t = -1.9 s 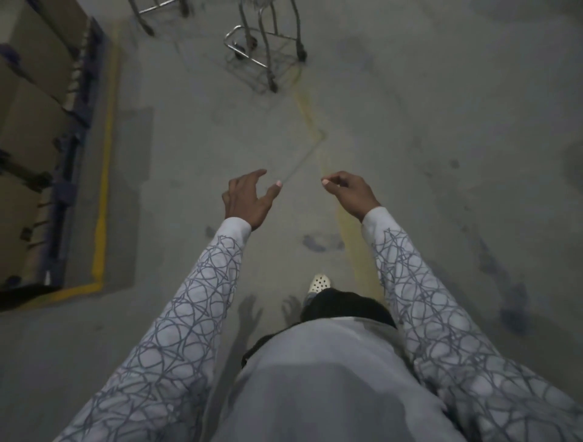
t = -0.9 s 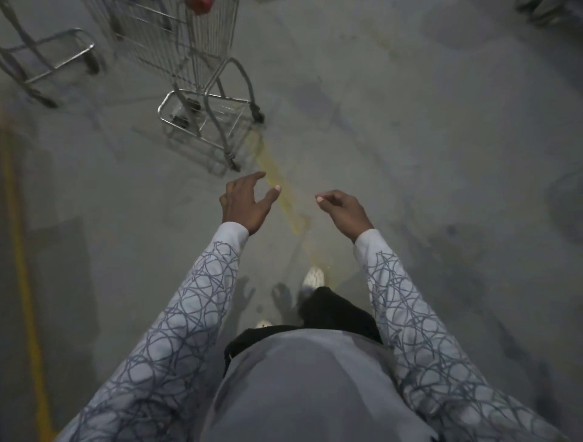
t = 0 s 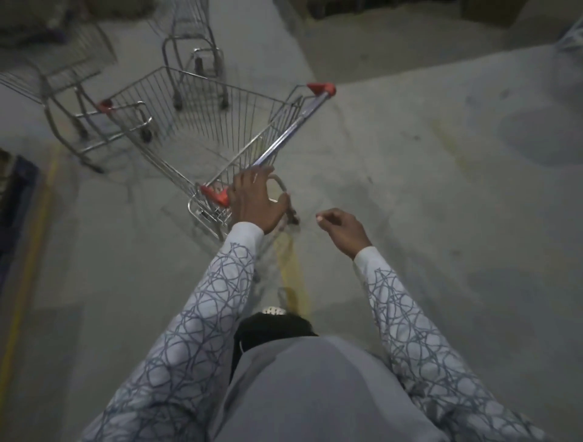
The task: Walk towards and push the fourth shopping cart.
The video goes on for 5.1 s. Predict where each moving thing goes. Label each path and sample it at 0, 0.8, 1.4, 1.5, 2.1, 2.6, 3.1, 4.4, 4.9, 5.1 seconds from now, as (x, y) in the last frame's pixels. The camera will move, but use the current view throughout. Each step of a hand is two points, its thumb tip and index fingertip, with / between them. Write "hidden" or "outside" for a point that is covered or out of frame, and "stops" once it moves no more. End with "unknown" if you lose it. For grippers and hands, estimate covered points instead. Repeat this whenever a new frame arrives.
wire shopping cart with red corners: (214, 141) (210, 115) (175, 164) (157, 193) outside outside hidden hidden hidden hidden
left hand: (284, 194)/(271, 173) (250, 147)/(248, 177) (224, 207)/(230, 231) (216, 233)/(233, 258) outside outside outside unknown
right hand: (316, 219)/(316, 219) (279, 117)/(288, 127) (235, 158)/(253, 162) (226, 185)/(242, 183) outside/(154, 415) outside outside unknown

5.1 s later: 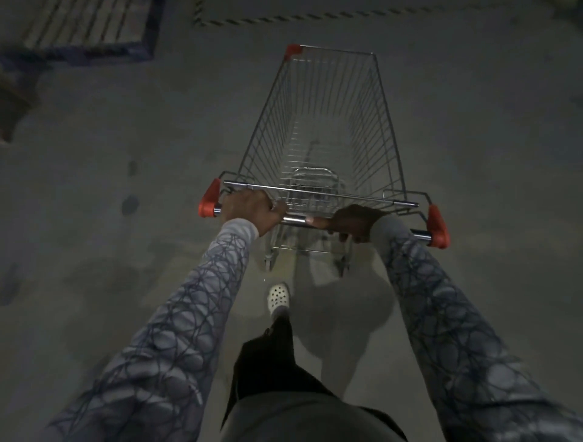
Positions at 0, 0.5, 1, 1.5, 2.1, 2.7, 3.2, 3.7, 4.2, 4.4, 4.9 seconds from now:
wire shopping cart with red corners: (321, 146) (339, 73) (347, 24) outside outside outside outside outside outside outside outside
left hand: (281, 202)/(259, 211) (305, 75)/(286, 88) outside/(310, 17) outside outside outside outside outside outside outside outside
right hand: (307, 219)/(329, 236) (320, 75)/(341, 96) outside/(356, 14) outside outside outside outside outside outside outside outside

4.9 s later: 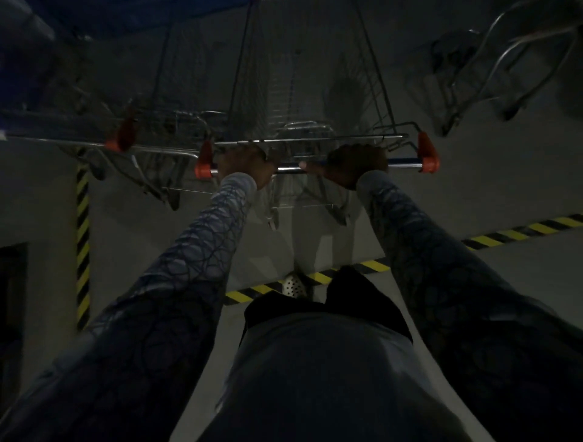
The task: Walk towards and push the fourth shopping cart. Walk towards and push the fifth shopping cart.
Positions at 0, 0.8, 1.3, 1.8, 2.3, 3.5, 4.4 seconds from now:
wire shopping cart with red corners: (305, 87) (290, 38) (284, 16) (268, 18) (268, 18) hidden hidden
left hand: (275, 149)/(255, 159) (272, 60)/(252, 83) (282, 34)/(267, 57) (286, 75)/(265, 32) (218, 193)/(176, 174) outside unknown
right hand: (301, 166)/(331, 166) (306, 70)/(338, 76) (320, 22)/(328, 22) (317, 13)/outside (215, 125)/(202, 113) outside outside

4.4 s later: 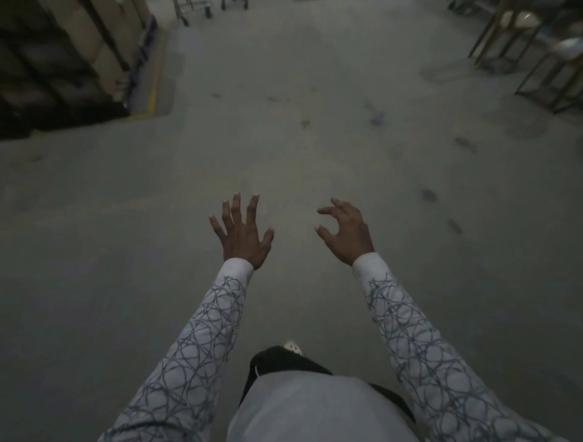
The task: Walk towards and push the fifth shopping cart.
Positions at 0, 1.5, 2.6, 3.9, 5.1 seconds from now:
left hand: (271, 230)/(254, 197) (268, 42)/(257, 31) outside outside outside
right hand: (317, 228)/(319, 213) (292, 28)/(292, 28) outside outside outside

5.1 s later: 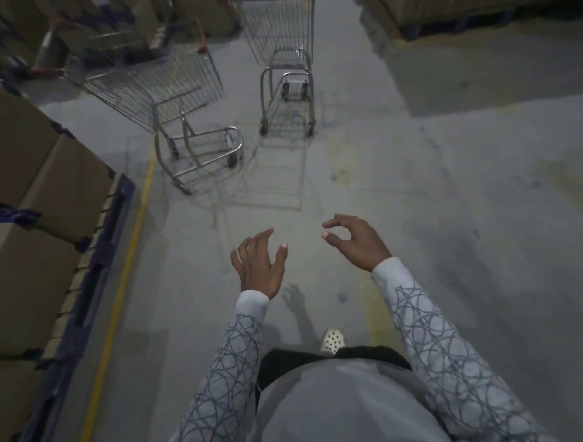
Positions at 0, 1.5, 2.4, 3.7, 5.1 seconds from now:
wire shopping cart with red corners: (284, 50) (284, 50) outside outside outside
left hand: (282, 244)/(272, 230) (271, 2)/outside (255, 1)/(251, 1) (333, 2)/outside outside
right hand: (323, 235)/(323, 228) outside outside outside/(349, 13) outside/(505, 3)

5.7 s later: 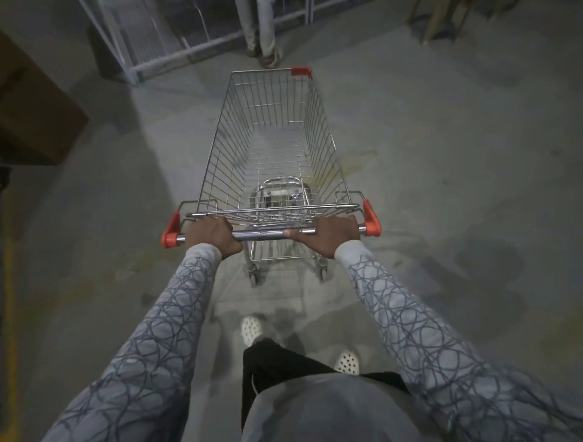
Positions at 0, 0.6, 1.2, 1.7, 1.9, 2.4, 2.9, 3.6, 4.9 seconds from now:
wire shopping cart with red corners: (276, 162) (294, 85) (358, 45) (412, 17) (437, 6) outside outside outside outside
left hand: (234, 242)/(224, 240) (237, 139)/(232, 138) (288, 78)/(288, 77) (346, 41)/(345, 39) (370, 32)/(370, 30) (453, 16)/(453, 15) (539, 8)/(537, 9) outside outside
right hand: (285, 236)/(320, 241) (267, 139)/(295, 165) (308, 83)/(326, 112) (360, 45)/(371, 74) (383, 32)/(390, 66) (468, 19)/(465, 49) (557, 11)/(550, 39) outside outside

